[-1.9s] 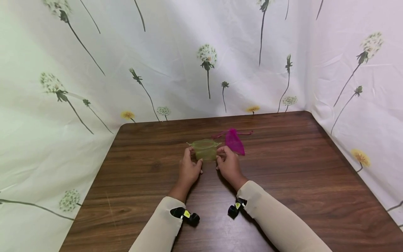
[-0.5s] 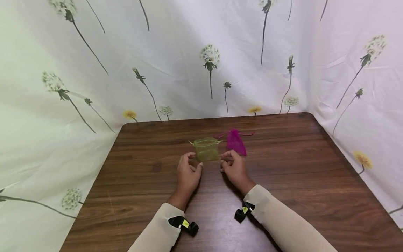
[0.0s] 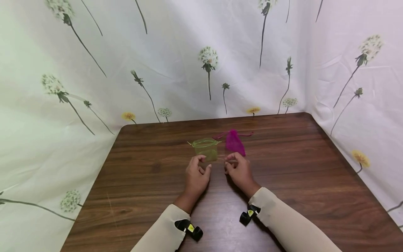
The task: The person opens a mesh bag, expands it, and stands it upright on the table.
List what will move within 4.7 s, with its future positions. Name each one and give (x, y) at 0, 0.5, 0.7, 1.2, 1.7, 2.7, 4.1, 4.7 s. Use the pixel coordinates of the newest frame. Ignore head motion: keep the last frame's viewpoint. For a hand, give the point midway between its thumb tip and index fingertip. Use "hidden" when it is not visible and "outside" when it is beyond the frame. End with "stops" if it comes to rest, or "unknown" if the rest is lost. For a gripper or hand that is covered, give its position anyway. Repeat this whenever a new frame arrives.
magenta mesh drawstring bag: (235, 143) (235, 143) (235, 143) (234, 143) (235, 144) (234, 143) (238, 152) (241, 155)
left hand: (200, 161) (213, 159) (216, 158) (222, 155) (222, 151) (221, 150) (223, 154) (226, 152)
right hand: (218, 162) (225, 160) (228, 159) (234, 155) (233, 153) (234, 153) (239, 153) (240, 152)

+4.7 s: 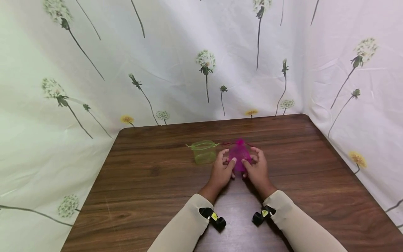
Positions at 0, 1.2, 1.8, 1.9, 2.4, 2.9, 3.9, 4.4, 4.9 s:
magenta mesh drawstring bag: (240, 157) (241, 175) (241, 178) (241, 178) (242, 179) (243, 177) (244, 182) stops
left hand: (225, 154) (228, 154) (225, 159) (225, 159) (225, 161) (224, 161) (228, 163) (228, 165) (230, 166)
right hand: (238, 154) (235, 156) (232, 158) (231, 158) (232, 159) (238, 158) (233, 162) (231, 164) (232, 165)

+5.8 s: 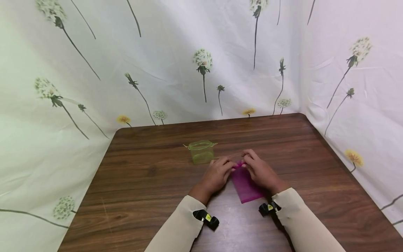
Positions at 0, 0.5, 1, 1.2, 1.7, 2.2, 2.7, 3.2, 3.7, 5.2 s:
magenta mesh drawstring bag: (244, 183) (240, 182) (242, 182) (241, 179) (240, 174) (239, 172) (241, 171) (239, 166) (237, 163) (235, 157)
left hand: (228, 168) (225, 166) (224, 164) (223, 162) (224, 161) (220, 157) (220, 157) (220, 158) (219, 158) (224, 167)
right hand: (233, 164) (235, 165) (238, 165) (238, 164) (238, 160) (240, 153) (245, 152) (244, 153) (241, 156) (234, 167)

